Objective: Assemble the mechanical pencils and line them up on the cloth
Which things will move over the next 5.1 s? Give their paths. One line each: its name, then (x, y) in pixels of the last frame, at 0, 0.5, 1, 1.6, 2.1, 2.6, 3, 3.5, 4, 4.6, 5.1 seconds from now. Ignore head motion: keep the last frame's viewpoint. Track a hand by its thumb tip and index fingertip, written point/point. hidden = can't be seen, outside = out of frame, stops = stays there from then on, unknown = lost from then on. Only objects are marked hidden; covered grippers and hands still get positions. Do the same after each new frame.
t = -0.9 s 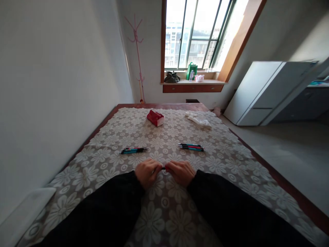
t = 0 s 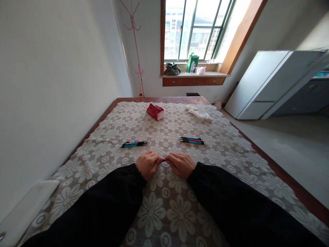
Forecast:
red pencil barrel: (167, 160) (166, 160) hidden hidden hidden hidden hidden hidden (172, 158) (170, 157) (173, 154)
black pencil grip tip: (163, 160) (161, 160) (161, 157) (159, 156) (158, 158) (155, 155) (158, 158) (156, 156) stops
left hand: (162, 159)/(161, 164) (161, 159)/(159, 166) (159, 159)/(162, 157) (156, 156)/(158, 154) (160, 159)/(159, 157) (157, 157)/(157, 154) (161, 161)/(162, 157) (158, 158)/(159, 156) stops
right hand: (167, 161)/(167, 162) (167, 162)/(166, 161) (169, 159)/(166, 158) (173, 159)/(164, 156) (173, 160)/(164, 158) (174, 158)/(170, 156) (171, 160)/(166, 159) (174, 153)/(174, 152) (175, 162)/(168, 155) (173, 157)/(168, 157) (176, 155)/(171, 155)

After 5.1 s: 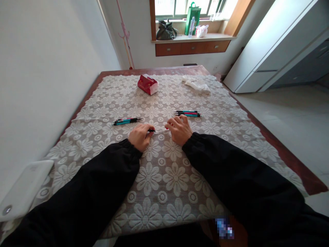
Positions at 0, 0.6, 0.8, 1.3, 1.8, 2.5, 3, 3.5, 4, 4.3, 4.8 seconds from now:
red pencil barrel: (168, 128) (174, 123) (185, 125) stops
left hand: (152, 133)/(154, 131) (152, 134)/(155, 129) (154, 133)/(156, 132) (152, 130)/(154, 131) (152, 132)/(156, 131) (155, 133)/(156, 134) (154, 134)/(154, 133) (155, 133)/(156, 133) (154, 133)/(156, 132) (155, 133)/(157, 131) (160, 139)/(160, 134)
right hand: (171, 128)/(166, 129) (177, 125)/(170, 122) (171, 130)/(164, 129) (168, 130)/(165, 132) (168, 132)/(163, 133) (168, 132)/(165, 133) (167, 132)/(164, 133) (167, 132)/(164, 134) (166, 130)/(163, 133) (165, 129)/(162, 132) (163, 133)/(160, 134)

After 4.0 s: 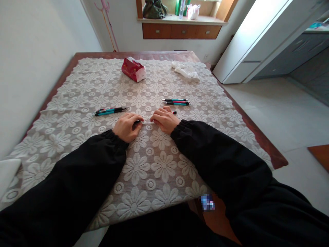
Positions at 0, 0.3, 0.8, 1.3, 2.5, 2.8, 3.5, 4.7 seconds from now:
red pencil barrel: (173, 113) (173, 113) (173, 113) (173, 113) (173, 113) (173, 113) (161, 108) (132, 117)
left hand: (142, 124)/(144, 122) (143, 123)/(144, 121) (148, 128)/(148, 124) (145, 127)/(146, 128) (145, 124)/(146, 123) (133, 127)/(140, 119) (136, 120)/(141, 117) (134, 119)/(138, 120)
right hand: (154, 120)/(151, 123) (152, 119)/(150, 122) (149, 122)/(147, 124) (147, 128)/(141, 129) (152, 123)/(150, 124) (154, 119)/(154, 121) (161, 112)/(160, 112) (152, 123)/(151, 124)

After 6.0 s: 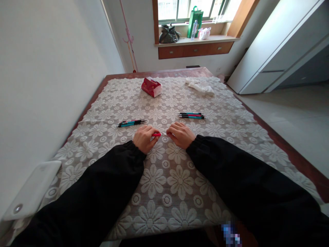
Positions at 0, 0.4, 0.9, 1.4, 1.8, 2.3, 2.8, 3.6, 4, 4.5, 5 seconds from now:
right hand: (167, 134)/(167, 136) (168, 135)/(164, 136) (171, 132)/(169, 133) (171, 133)/(169, 134) (170, 133)/(169, 134) (172, 133)/(170, 134) (166, 135)/(164, 135) (164, 137)/(164, 129) (167, 136)/(166, 137) (165, 137)/(163, 138) (163, 140)/(162, 137)

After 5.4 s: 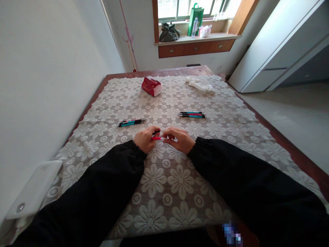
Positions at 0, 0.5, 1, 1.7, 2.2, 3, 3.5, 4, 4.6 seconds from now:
red pencil barrel: (156, 139) (158, 140) (162, 134) (172, 130) (172, 130) (175, 127) (175, 127) (175, 126) (169, 130)
right hand: (163, 141)/(163, 138) (162, 143)/(160, 140) (166, 136)/(164, 135) (169, 133)/(169, 128) (169, 131)/(169, 127) (171, 127)/(171, 126) (170, 128)/(169, 127) (172, 128)/(170, 127) (167, 132)/(165, 130)

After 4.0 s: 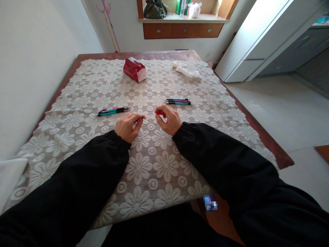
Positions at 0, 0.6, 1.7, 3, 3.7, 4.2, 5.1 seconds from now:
red pencil barrel: (160, 113) (155, 118) (152, 122) (151, 123) stops
left hand: (142, 120)/(145, 118) (145, 122)/(147, 119) (147, 125)/(146, 122) (148, 125)/(147, 122) (147, 124)/(146, 122) (146, 123)/(145, 122) (145, 122)/(144, 123)
right hand: (156, 116)/(155, 115) (152, 120)/(150, 118) (151, 123)/(149, 122) (150, 123)/(149, 123) (150, 121)/(152, 123) (148, 124)/(151, 124) (148, 124)/(152, 123)

